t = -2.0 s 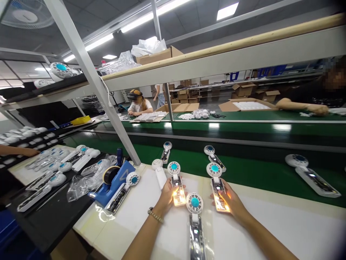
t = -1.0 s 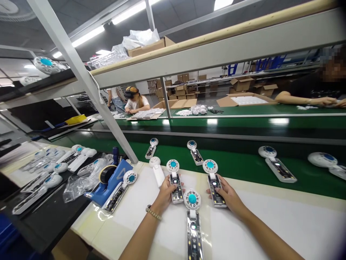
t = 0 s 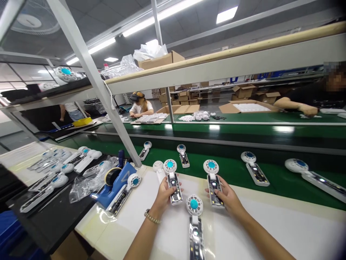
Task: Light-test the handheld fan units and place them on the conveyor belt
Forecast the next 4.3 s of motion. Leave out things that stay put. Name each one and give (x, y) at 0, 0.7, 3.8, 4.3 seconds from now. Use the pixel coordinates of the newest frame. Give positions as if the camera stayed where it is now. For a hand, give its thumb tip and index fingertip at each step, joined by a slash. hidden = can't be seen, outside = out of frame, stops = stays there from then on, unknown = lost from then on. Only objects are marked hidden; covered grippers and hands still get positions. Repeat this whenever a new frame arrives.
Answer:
white handheld fan with teal hub: (173, 181) (129, 214) (128, 208) (128, 208)
white handheld fan with teal hub: (215, 183) (176, 198) (172, 199) (173, 203)
white handheld fan with teal hub: (145, 150) (145, 150) (233, 220) (237, 217)
white handheld fan with teal hub: (183, 155) (183, 155) (279, 250) (277, 237)
left hand: (178, 186)/(174, 176) (139, 189)/(140, 197) (241, 251)/(229, 226) (175, 194)/(169, 175)
right hand: (215, 187)/(215, 174) (176, 166)/(171, 175) (280, 245)/(281, 255) (264, 227)/(270, 232)

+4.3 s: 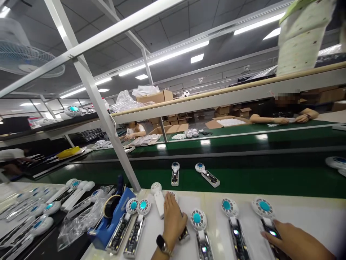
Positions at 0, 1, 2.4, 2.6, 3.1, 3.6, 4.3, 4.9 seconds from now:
white handheld fan with teal hub: (180, 222) (164, 198) stops
white handheld fan with teal hub: (270, 227) (261, 196) stops
white handheld fan with teal hub: (175, 174) (165, 171) (190, 186) stops
white handheld fan with teal hub: (207, 175) (215, 164) (260, 181) (261, 181) (260, 182) (260, 181) (258, 182) (256, 186)
left hand: (180, 213)/(172, 193) (166, 170)/(164, 171) (192, 188)/(186, 186) (192, 188)/(186, 185) (193, 188)/(186, 185) (193, 188)/(186, 185) (193, 189)/(187, 184) (195, 191)/(187, 184)
right hand: (265, 228)/(273, 234) (214, 173)/(212, 170) (261, 185)/(257, 181) (261, 184)/(259, 179) (260, 185)/(259, 179) (260, 182)/(259, 178) (258, 183)/(257, 177) (257, 188)/(255, 179)

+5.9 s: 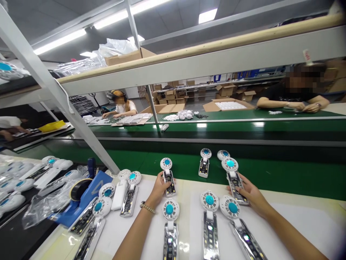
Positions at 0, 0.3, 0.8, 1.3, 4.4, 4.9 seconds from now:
white handheld fan with teal hub: (168, 177) (149, 187) (133, 197) (125, 214) stops
white handheld fan with teal hub: (235, 181) (229, 176) (152, 195) (155, 196) stops
white handheld fan with teal hub: (204, 162) (204, 162) (204, 162) (183, 160) (141, 186) (143, 186)
white handheld fan with teal hub: (224, 157) (224, 157) (224, 157) (205, 163) hidden hidden
left hand: (172, 182)/(166, 173) (154, 169)/(162, 174) (140, 175)/(135, 171) (187, 164)/(182, 161) (149, 190)/(146, 179) (150, 191)/(146, 178)
right hand: (236, 185)/(236, 173) (231, 166)/(223, 165) (157, 184)/(157, 186) (206, 167)/(209, 170) unknown

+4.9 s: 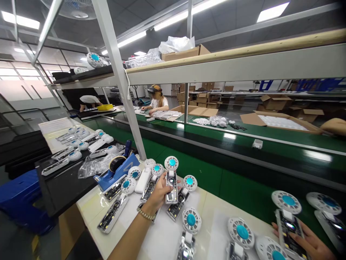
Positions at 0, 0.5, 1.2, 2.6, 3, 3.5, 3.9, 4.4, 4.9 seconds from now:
white handheld fan with teal hub: (188, 236) (188, 236) (188, 236) (195, 222) (200, 220) (204, 224) stops
white handheld fan with teal hub: (171, 180) (171, 180) (168, 193) (202, 185) stops
white handheld fan with teal hub: hidden (288, 223) hidden (221, 240) stops
white handheld fan with teal hub: hidden hidden outside (285, 208) (295, 233) (297, 235) (295, 235) (293, 234) (291, 233)
left hand: (175, 187)/(172, 173) (175, 187)/(172, 172) (173, 171)/(181, 180) (196, 217)/(194, 205) (202, 222)/(198, 205) (205, 224)/(202, 207) (206, 226)/(204, 210) (204, 227)/(202, 208) (206, 234)/(203, 209)

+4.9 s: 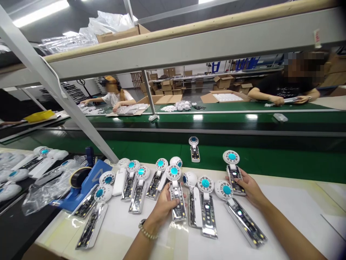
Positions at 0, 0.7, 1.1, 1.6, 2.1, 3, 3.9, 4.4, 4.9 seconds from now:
white handheld fan with teal hub: (177, 193) (177, 193) (176, 193) (173, 206) stops
white handheld fan with teal hub: (238, 213) (238, 213) (238, 213) (238, 213) (234, 204) (226, 190) stops
white handheld fan with teal hub: (175, 164) (175, 164) (175, 164) (172, 170) stops
white handheld fan with teal hub: (235, 173) (233, 172) (234, 173) (260, 202) (269, 206) stops
white handheld fan with teal hub: (194, 149) (194, 149) (194, 149) (194, 149) (165, 147) (157, 185) (163, 188) stops
left hand: (181, 200)/(178, 183) (181, 199)/(179, 183) (181, 201)/(178, 182) (177, 178)/(171, 168) (171, 145)/(169, 147) (160, 186)/(161, 177) (167, 192)/(168, 179) stops
right hand: (234, 177)/(233, 167) (234, 177)/(233, 167) (235, 179)/(234, 166) (259, 187)/(261, 181) (231, 220)/(230, 202) (226, 190)/(229, 180) (228, 190)/(228, 181) (226, 192)/(228, 181) (226, 193)/(228, 182)

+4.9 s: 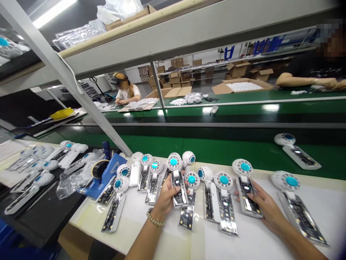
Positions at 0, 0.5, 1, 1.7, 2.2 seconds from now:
white handheld fan with teal hub: (226, 204) (226, 204) (226, 204) (226, 204) (225, 195)
white handheld fan with teal hub: (247, 188) (244, 187) (244, 188) (278, 220) (283, 214)
white handheld fan with teal hub: (177, 180) (178, 181) (177, 180) (220, 214) (238, 205)
left hand: (181, 187)/(181, 172) (183, 190)/(182, 171) (183, 189)/(182, 172) (238, 191)/(238, 196) (239, 222)/(223, 193)
right hand: (246, 190)/(247, 178) (246, 191)/(245, 176) (246, 191)/(245, 176) (283, 194)/(258, 192) (273, 175)/(268, 166)

